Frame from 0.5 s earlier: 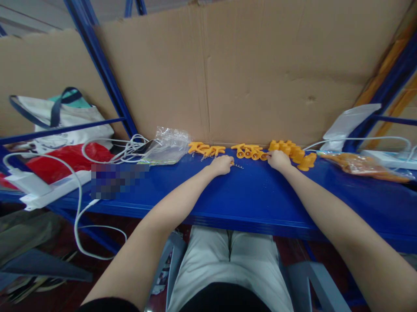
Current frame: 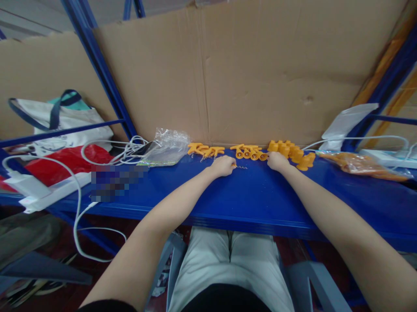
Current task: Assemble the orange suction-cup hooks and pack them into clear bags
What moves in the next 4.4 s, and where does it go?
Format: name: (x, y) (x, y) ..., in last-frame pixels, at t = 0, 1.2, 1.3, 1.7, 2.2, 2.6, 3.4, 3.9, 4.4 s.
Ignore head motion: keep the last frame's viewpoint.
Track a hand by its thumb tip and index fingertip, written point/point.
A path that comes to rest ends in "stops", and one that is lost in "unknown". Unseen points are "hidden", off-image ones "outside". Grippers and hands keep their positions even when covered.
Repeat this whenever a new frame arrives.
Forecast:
orange T-handle with metal spiral: (234, 166) (234, 165) (234, 165) (235, 165) (235, 165) (235, 166) (235, 165) (229, 165) (227, 158)
left hand: (234, 166)/(234, 166) (234, 166)/(235, 166) (234, 166)/(235, 166) (234, 166)/(234, 166) (234, 166)/(234, 166) (234, 167)/(234, 166) (236, 165)/(234, 164) (225, 166)/(223, 166) (228, 159)/(227, 157)
right hand: (269, 159)/(266, 158) (282, 146)/(282, 142) (285, 148)/(287, 143) (284, 152)/(287, 147) (265, 154)/(268, 147) (279, 152)/(282, 144) (276, 152)/(281, 144) (272, 154)/(276, 145) (266, 158)/(268, 155)

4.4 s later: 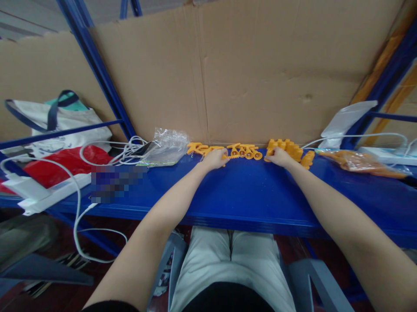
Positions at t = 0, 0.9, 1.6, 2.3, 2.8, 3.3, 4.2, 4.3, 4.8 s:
orange flared plastic sleeve: (269, 156) (251, 154) (249, 155) (246, 157) stops
right hand: (265, 156)/(268, 154) (256, 155)/(245, 152) (252, 157)/(245, 151) (244, 160)/(243, 157) (251, 156)/(241, 148) (248, 159)/(246, 144) (248, 156)/(250, 157) (247, 155)/(252, 160) (247, 148)/(250, 161)

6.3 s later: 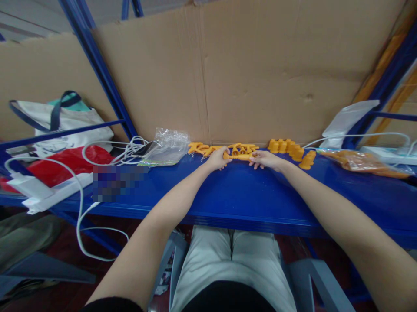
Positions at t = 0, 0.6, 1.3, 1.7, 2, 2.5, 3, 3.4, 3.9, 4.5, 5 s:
orange T-handle with metal spiral: (229, 157) (230, 155) (231, 155) (254, 134) (260, 140) (257, 147) stops
orange flared plastic sleeve: (246, 157) (246, 156) (247, 151) (268, 137) (268, 145) (264, 153) (264, 154) (260, 153) stops
left hand: (231, 160)/(229, 154) (231, 158)/(230, 154) (230, 157)/(231, 150) (225, 157)/(227, 150) (224, 158)/(225, 153) (224, 160)/(226, 159) (228, 163)/(231, 164) (235, 167)/(239, 165) (229, 160)/(229, 155) (233, 161)/(234, 159) (232, 160)/(231, 161)
right hand: (247, 159)/(248, 158) (248, 156)/(246, 156) (250, 149)/(249, 146) (263, 140)/(266, 131) (267, 148)/(264, 141) (264, 156)/(259, 148) (262, 158)/(263, 147) (261, 157)/(257, 149) stops

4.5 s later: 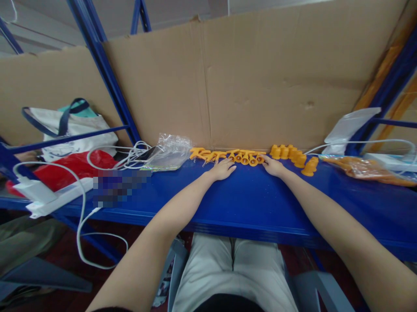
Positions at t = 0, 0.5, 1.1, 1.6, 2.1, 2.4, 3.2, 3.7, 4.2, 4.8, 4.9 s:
clear bag with colorful header: (170, 152) (170, 152) (170, 152) (170, 152) (168, 151) (168, 149) (209, 136) (226, 161) (222, 160) (218, 164) (218, 165)
left hand: (235, 167)/(236, 164) (234, 165)/(233, 167) (220, 162)/(221, 159) (219, 158)/(219, 156) (191, 161)/(186, 158) (191, 159)/(186, 154) (211, 152)/(217, 147) (217, 164)/(218, 171) (218, 166)/(221, 164) (216, 162)/(218, 167) (216, 162)/(217, 167)

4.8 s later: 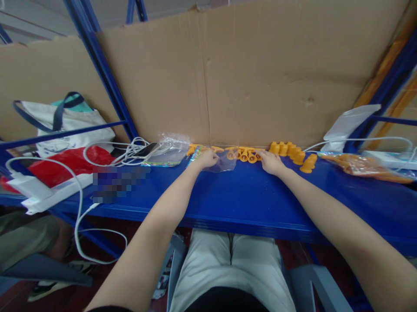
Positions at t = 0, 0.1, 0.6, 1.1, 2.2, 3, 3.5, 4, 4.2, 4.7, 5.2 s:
assembled orange hook with cup end: (252, 157) (252, 157) (252, 155) (254, 153) (259, 139) (252, 157) (246, 160) (247, 157) (248, 156) (252, 156) (251, 156)
left hand: (215, 159)/(217, 164) (214, 158)/(215, 164) (215, 159)/(215, 164) (216, 158)/(215, 161) (217, 159)/(216, 162) (216, 158)/(217, 160) (218, 158)/(216, 161) (228, 162)/(227, 166) (230, 164)/(229, 168) (244, 169)/(233, 174) (240, 163)/(236, 168)
right hand: (262, 159)/(254, 150) (260, 158)/(251, 151) (249, 161)/(255, 156) (254, 157)/(258, 154) (265, 140)/(267, 133) (258, 150)/(255, 146) (251, 154)/(252, 151) (253, 151)/(256, 149) (256, 150)/(257, 147) (262, 145)/(262, 144) (257, 146)/(258, 146)

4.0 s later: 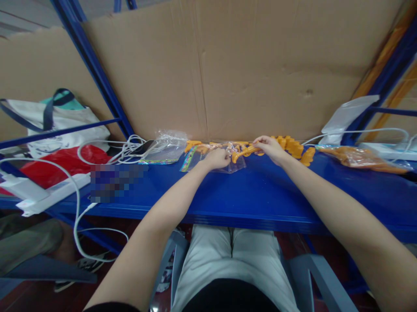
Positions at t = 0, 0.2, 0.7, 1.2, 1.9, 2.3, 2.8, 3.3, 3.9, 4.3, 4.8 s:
assembled orange hook with cup end: (245, 153) (246, 151) (251, 151) (250, 151) (244, 157) (232, 160) (232, 155) (231, 159) (229, 164) stops
clear bag with colorful header: (214, 159) (213, 159) (213, 159) (213, 158) (217, 156) (222, 155) (231, 155) (239, 158) (238, 160) stops
left hand: (226, 158)/(225, 162) (229, 160)/(227, 164) (242, 164)/(232, 170) (238, 159)/(234, 164) (241, 158)/(240, 160) (201, 150)/(195, 152) (207, 150)/(205, 152) (215, 154)/(215, 159) (214, 155)/(208, 156) (214, 155)/(209, 157) (209, 155)/(210, 158)
right hand: (251, 146)/(254, 144) (254, 144)/(256, 142) (260, 139)/(260, 138) (255, 141)/(257, 141) (240, 163)/(236, 159) (237, 165)/(233, 161) (237, 161)/(234, 156) (239, 164)/(235, 159) (238, 169)/(230, 160) (241, 169)/(238, 167) (235, 169)/(231, 166)

